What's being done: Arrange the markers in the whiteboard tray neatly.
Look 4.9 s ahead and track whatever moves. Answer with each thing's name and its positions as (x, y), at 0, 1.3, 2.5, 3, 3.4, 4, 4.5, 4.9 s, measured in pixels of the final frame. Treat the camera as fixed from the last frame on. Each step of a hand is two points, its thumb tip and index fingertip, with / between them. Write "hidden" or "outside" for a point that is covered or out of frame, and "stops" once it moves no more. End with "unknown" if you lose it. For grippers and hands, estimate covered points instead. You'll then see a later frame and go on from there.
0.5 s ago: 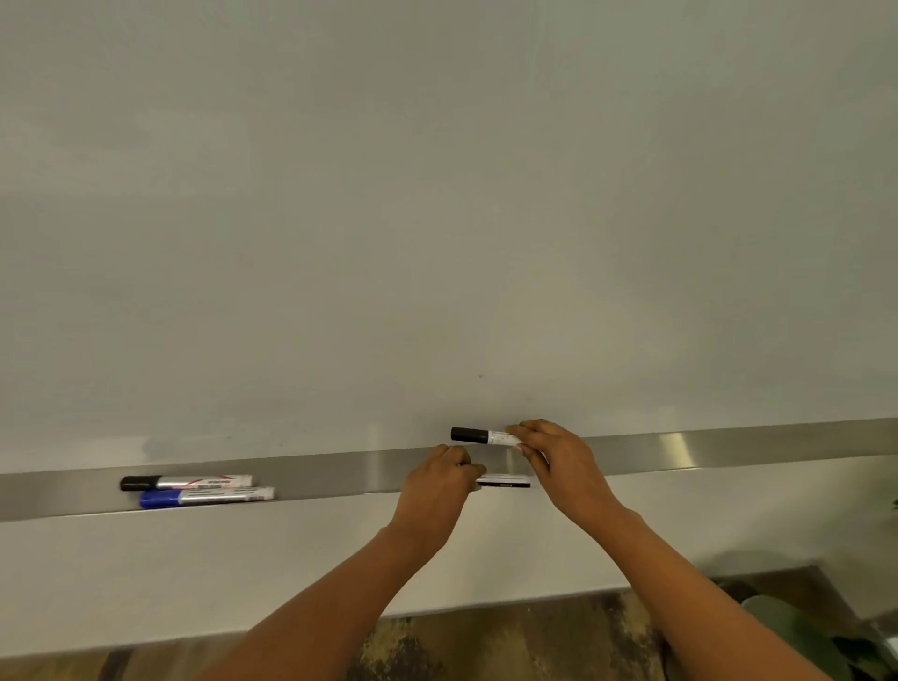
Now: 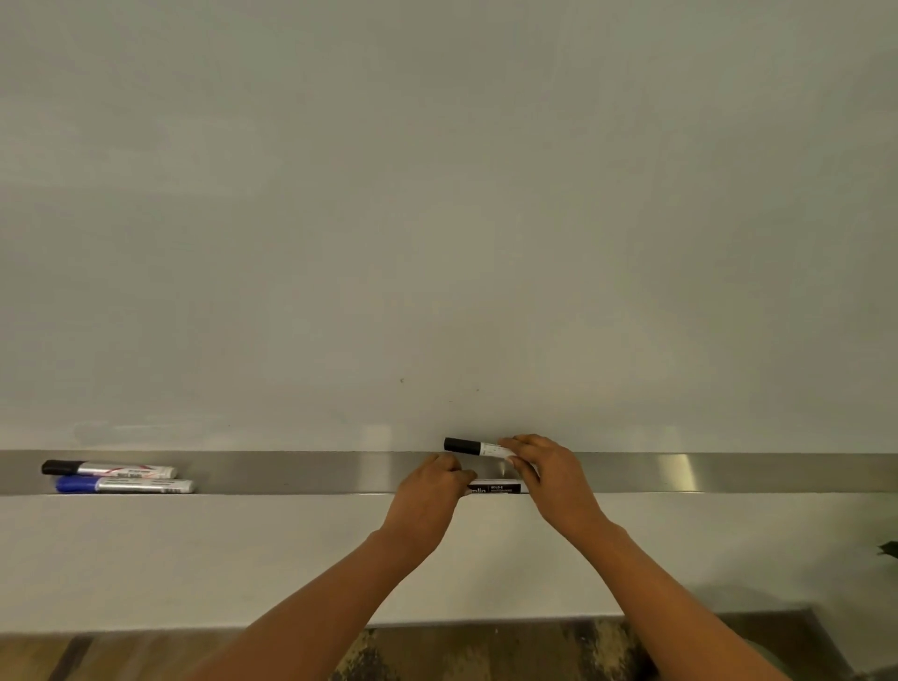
black-capped marker with white barrel: (490, 449) (492, 473) (514, 474) (523, 475) stops
green-capped marker: (483, 486) (491, 485) (515, 485) (526, 486) stops
left hand: (463, 477)/(474, 464) (422, 464)/(431, 445) (442, 464)/(451, 447) (429, 464)/(436, 453) (304, 464)/(320, 458) (26, 469)/(47, 450) (48, 472)/(77, 453) (50, 466)/(75, 452)
right hand: (513, 455)/(500, 439) (514, 467)/(498, 457) (587, 471)/(568, 452) (569, 466)/(562, 458) (434, 455)/(427, 450) (221, 482)/(215, 475) (170, 486)/(181, 471) (180, 480)/(186, 469)

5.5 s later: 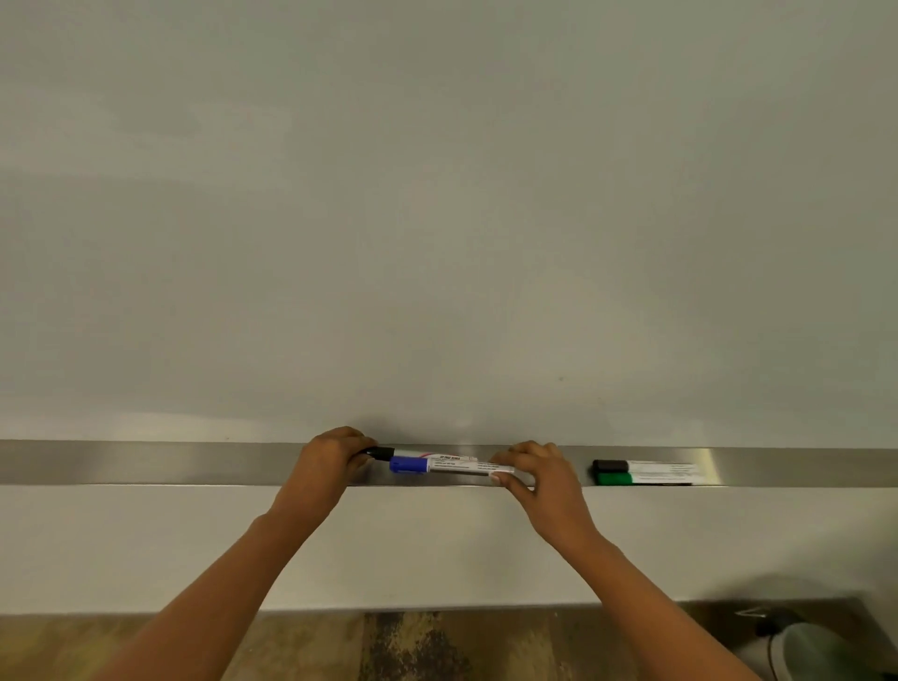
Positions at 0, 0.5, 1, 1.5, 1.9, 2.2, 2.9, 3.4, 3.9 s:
black-capped marker with red-striped label: (421, 456) (528, 462) (528, 467) (527, 463) (529, 464) (529, 463) (543, 465) (543, 464) (550, 467)
blue-capped marker: (452, 466) (562, 474) (544, 476) (541, 477) (537, 478) (537, 478) (543, 478) (544, 477) (551, 480)
left hand: (373, 445)/(383, 434) (477, 451)/(482, 442) (476, 461)/(480, 442) (471, 460)/(476, 437) (459, 453)/(464, 439) (463, 457)/(462, 437) (476, 457)/(470, 434) (480, 458)/(470, 436) (508, 459)/(496, 438)
right hand: (499, 470)/(494, 456) (603, 475)/(595, 461) (587, 471)/(576, 454) (598, 472)/(587, 452) (706, 463)/(686, 440) (717, 471)/(699, 454) (715, 472)/(697, 453) (714, 472)/(698, 452) (696, 467)/(687, 451)

